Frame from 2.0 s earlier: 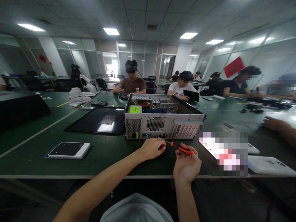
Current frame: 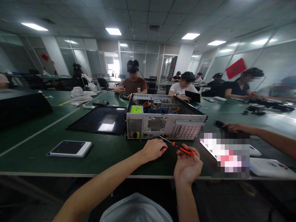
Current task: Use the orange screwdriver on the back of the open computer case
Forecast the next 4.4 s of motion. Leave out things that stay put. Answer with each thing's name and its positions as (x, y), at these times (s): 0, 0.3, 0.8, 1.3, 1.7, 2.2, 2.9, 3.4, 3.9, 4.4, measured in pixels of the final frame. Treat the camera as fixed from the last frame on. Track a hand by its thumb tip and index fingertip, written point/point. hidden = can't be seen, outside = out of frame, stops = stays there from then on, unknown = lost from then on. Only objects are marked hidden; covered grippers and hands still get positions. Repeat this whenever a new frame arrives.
orange and black screwdriver: (181, 147) (181, 148) (181, 147) (181, 147) (180, 147) (180, 147) (155, 153) (145, 158) (143, 158) (142, 158)
left hand: (165, 149)/(166, 148) (166, 150)/(166, 148) (168, 153)/(168, 148) (168, 153)/(170, 147) (168, 153)/(170, 147) (164, 150)/(164, 149) (145, 143)/(142, 143) (143, 145)/(139, 146) stops
right hand: (194, 154)/(190, 149) (194, 154)/(190, 149) (194, 154)/(190, 149) (194, 154)/(190, 149) (194, 154)/(190, 149) (193, 154)/(190, 149) (161, 161)/(159, 155) (149, 173)/(144, 166) (145, 173)/(139, 166) (143, 175)/(135, 166)

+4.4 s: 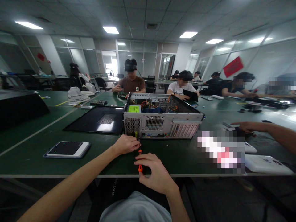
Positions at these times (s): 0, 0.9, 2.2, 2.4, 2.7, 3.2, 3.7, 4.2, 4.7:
left hand: (140, 143)/(136, 145) (139, 143)/(137, 143) (141, 140)/(154, 133) (141, 140)/(154, 132) (141, 141)/(154, 132) (140, 138)/(152, 129) (141, 140)/(152, 131) (141, 140)/(152, 131) (143, 139)/(156, 132)
right hand: (141, 174)/(133, 166) (137, 172)/(133, 163) (134, 170)/(133, 163) (135, 167)/(136, 160) (133, 171)/(132, 163) (136, 164)/(138, 160) (132, 170)/(133, 161) (133, 170)/(132, 160) (138, 166)/(134, 157)

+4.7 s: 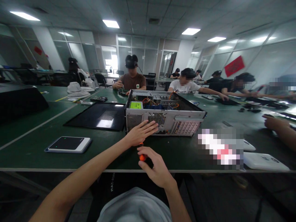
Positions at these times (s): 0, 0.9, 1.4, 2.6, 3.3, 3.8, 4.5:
right hand: (140, 162)/(136, 153) (135, 166)/(136, 159) (137, 163)/(135, 152) (139, 160)/(138, 151) (138, 161)/(136, 152) (140, 159)/(135, 151) (135, 163)/(136, 154)

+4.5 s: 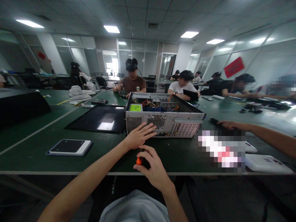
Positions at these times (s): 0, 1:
left hand: (143, 139)/(156, 133) (144, 138)/(152, 127)

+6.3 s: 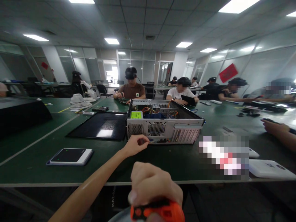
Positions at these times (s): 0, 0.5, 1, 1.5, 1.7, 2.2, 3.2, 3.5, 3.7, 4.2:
orange and black screwdriver: (150, 213) (173, 148) (165, 146) (163, 144) (165, 145) (163, 144) (146, 146) (145, 142) (135, 141) (122, 142)
left hand: (148, 144)/(149, 143) (143, 134)/(142, 133) (139, 134)/(139, 130) (137, 133)/(138, 129) (136, 134)/(138, 129) (136, 134)/(139, 129) (128, 129)/(130, 128) (131, 132)/(132, 129) (129, 129)/(131, 127) (129, 126)/(130, 124)
right hand: outside/(124, 214) (186, 140)/(177, 143) (176, 139)/(168, 142) (173, 137)/(166, 140) (173, 138)/(167, 141) (170, 137)/(166, 140) (148, 144)/(145, 150) (155, 144)/(145, 141) (135, 148)/(132, 139) (112, 154)/(121, 143)

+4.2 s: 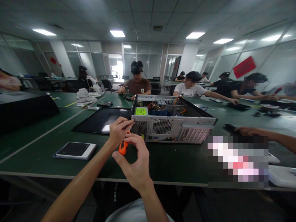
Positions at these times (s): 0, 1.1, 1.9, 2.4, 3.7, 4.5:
orange and black screwdriver: (126, 140) (130, 140) (130, 141) (133, 139) (135, 137) (131, 139)
left hand: (133, 123)/(134, 121) (134, 100)/(135, 98) (152, 114)/(148, 107) (142, 107)/(148, 102) (150, 110)/(146, 109) (150, 111)/(146, 109)
right hand: (115, 152)/(124, 142) (118, 154)/(121, 146) (124, 157)/(119, 145) (126, 153)/(127, 142) (129, 151)/(125, 142) (128, 153)/(127, 141)

